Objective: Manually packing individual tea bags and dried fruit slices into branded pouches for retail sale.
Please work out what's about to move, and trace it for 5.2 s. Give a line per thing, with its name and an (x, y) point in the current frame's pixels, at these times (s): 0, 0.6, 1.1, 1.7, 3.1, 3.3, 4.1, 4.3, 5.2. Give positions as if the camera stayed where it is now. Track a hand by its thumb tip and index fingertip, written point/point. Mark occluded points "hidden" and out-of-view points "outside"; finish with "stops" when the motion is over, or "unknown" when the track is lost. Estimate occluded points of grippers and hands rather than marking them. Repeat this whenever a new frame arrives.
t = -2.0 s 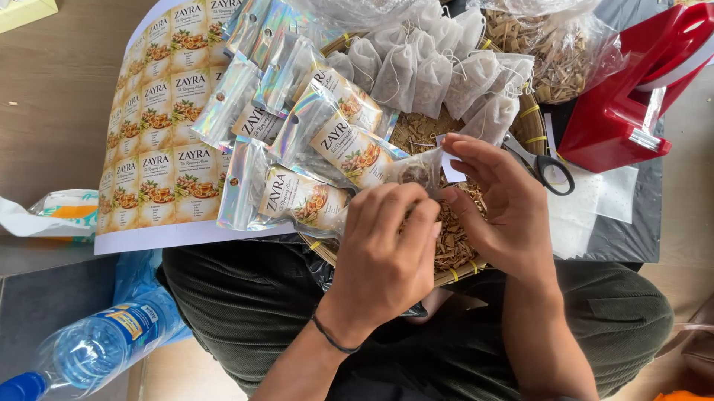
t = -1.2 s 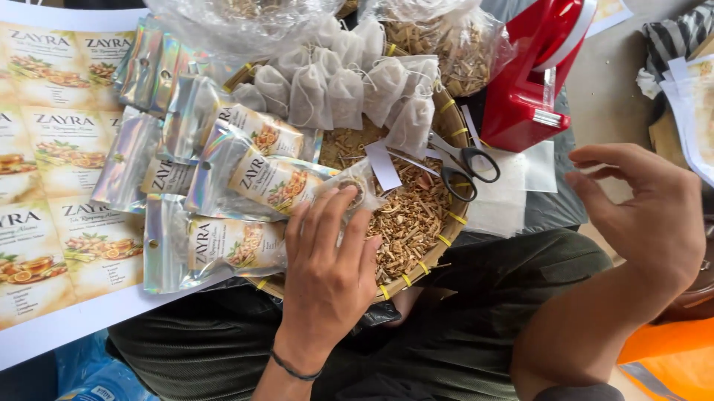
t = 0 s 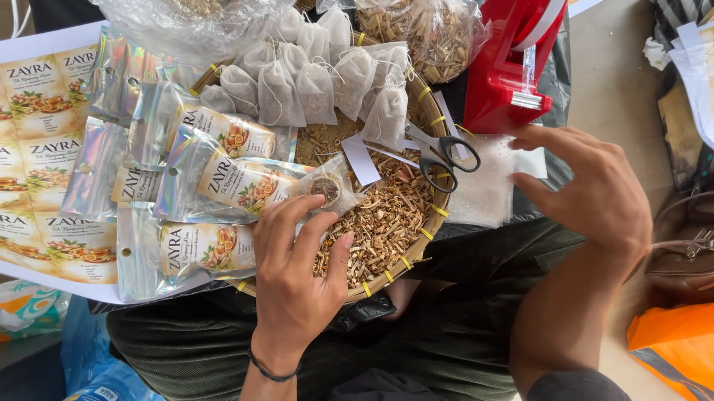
clear sachet with white dots: (504, 158) (562, 162) (349, 173) (321, 239) (305, 233) (308, 232) (299, 228) (303, 229) (328, 219)
left hand: (348, 231)/(337, 220) (345, 237)/(334, 227) (318, 254)/(287, 211) (313, 246)/(296, 212) (300, 247)/(299, 204) (298, 246)/(297, 201) (295, 249)/(285, 200) (292, 247)/(280, 198) (323, 297)/(341, 217)
right hand: (516, 179)/(513, 140) (631, 179)/(599, 146) (406, 223)/(399, 154) (343, 240)/(328, 215) (313, 247)/(307, 248) (318, 245)/(313, 249) (316, 246)/(301, 237) (311, 246)/(315, 252) (344, 287)/(346, 216)

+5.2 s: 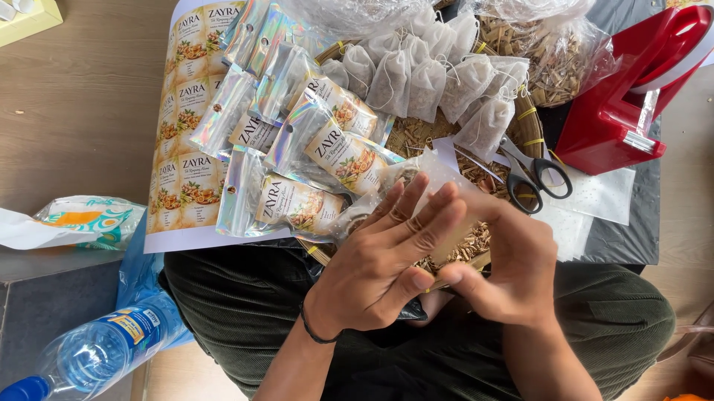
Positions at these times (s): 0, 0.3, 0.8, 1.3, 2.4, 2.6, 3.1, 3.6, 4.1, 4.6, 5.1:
clear sachet with white dots: (446, 206) (448, 201) (435, 224) (430, 231) (432, 224) (433, 225) (437, 236) (447, 223) (458, 226) (463, 232) (462, 243)
left hand: (429, 276)/(456, 208) (434, 266)/(456, 208) (444, 259)/(438, 215) (449, 255)/(437, 224) (425, 242)/(436, 188) (432, 245)/(438, 190) (434, 253)/(451, 201) (431, 243)/(436, 196) (412, 228)/(430, 210) (430, 257)/(431, 219) (454, 272)/(484, 198)
right hand: (449, 273)/(453, 209) (458, 224)/(455, 219) (454, 236)/(444, 235) (458, 240)/(483, 212) (442, 224)/(443, 224) (445, 220)/(444, 222) (444, 236)/(428, 241) (461, 224)/(453, 224) (465, 220)/(473, 220) (457, 243)/(476, 222) (459, 248)/(456, 233)

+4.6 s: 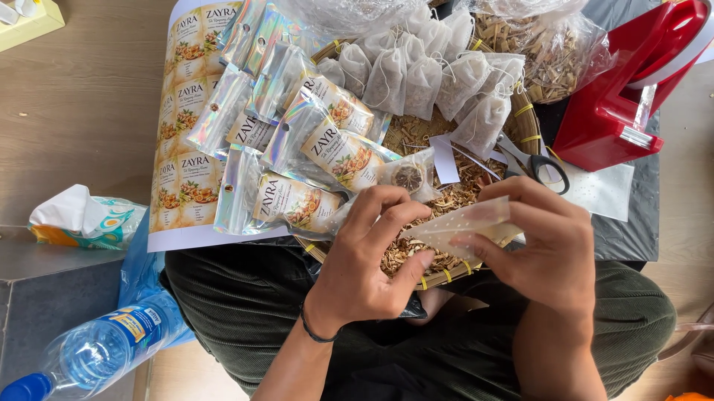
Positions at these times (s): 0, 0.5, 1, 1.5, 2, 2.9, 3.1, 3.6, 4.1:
clear sachet with white dots: (460, 227) (458, 238) (441, 225) (433, 217) (443, 230) (410, 227) (403, 225) (402, 227) (411, 226)
white drawstring tea bag: (482, 125) (482, 125) (482, 125) (482, 125) (482, 125) (482, 125) (482, 125) (475, 125) (504, 158)
left hand: (426, 252)/(426, 215) (449, 267)/(479, 193) (451, 248)/(462, 204) (447, 233)/(455, 210) (437, 252)/(466, 216) (441, 256)/(441, 220) (431, 257)/(430, 224) (427, 262)/(427, 232) (434, 258)/(446, 218)
right hand: (453, 239)/(472, 217) (455, 244)/(451, 229) (459, 259)/(449, 226) (455, 224)/(450, 221) (441, 248)/(449, 253) (472, 232)/(479, 235) (507, 175)/(505, 168) (475, 135)/(491, 83) (505, 158)/(520, 150)

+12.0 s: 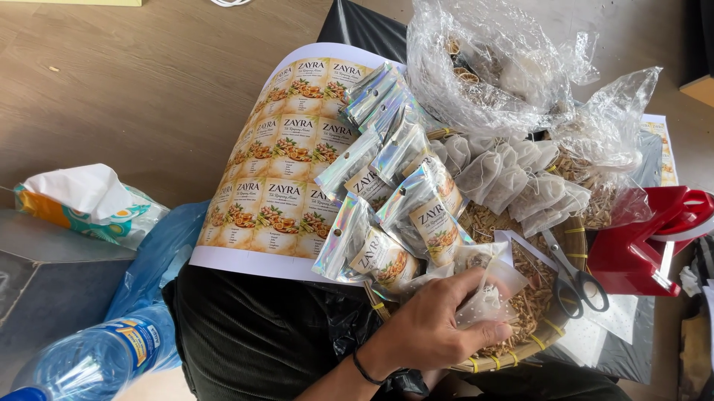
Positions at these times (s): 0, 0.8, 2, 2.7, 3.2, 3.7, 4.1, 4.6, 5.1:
clear sachet with white dots: (489, 294) (495, 299) (507, 301) (512, 302) (510, 305) (516, 306) (511, 305) (510, 305) (505, 303)
white drawstring tea bag: (483, 304) (487, 311) (502, 313) (507, 313) (503, 318) (506, 319) (504, 317) stops
dried citrus slice: hidden hidden (564, 249) (547, 303) (539, 315) (531, 321) (526, 322) hidden hidden
left hand: (505, 332)/(503, 303) (521, 335)/(512, 306) (538, 337)/(532, 304) (544, 337)/(535, 295) (520, 337)/(541, 299) (525, 339)/(541, 301) (523, 335)/(536, 298) (514, 337)/(531, 302) (515, 335)/(525, 292)
right hand: (685, 349)/(659, 359) (493, 102)/(456, 70) (577, 251)/(582, 242) (563, 313)/(549, 301) (565, 316)/(543, 310) (548, 314)/(538, 311) (554, 316)/(529, 319) (530, 326)/(530, 320) (528, 323)/(526, 317)

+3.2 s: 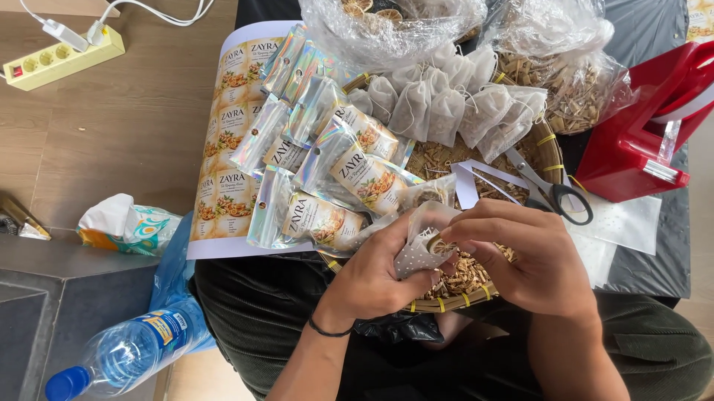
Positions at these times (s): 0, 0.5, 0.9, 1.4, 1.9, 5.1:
right hand: (465, 240)/(447, 239) (453, 242)/(446, 241) (460, 242)/(432, 251) (436, 258)/(438, 252) (436, 255)/(436, 249) unknown

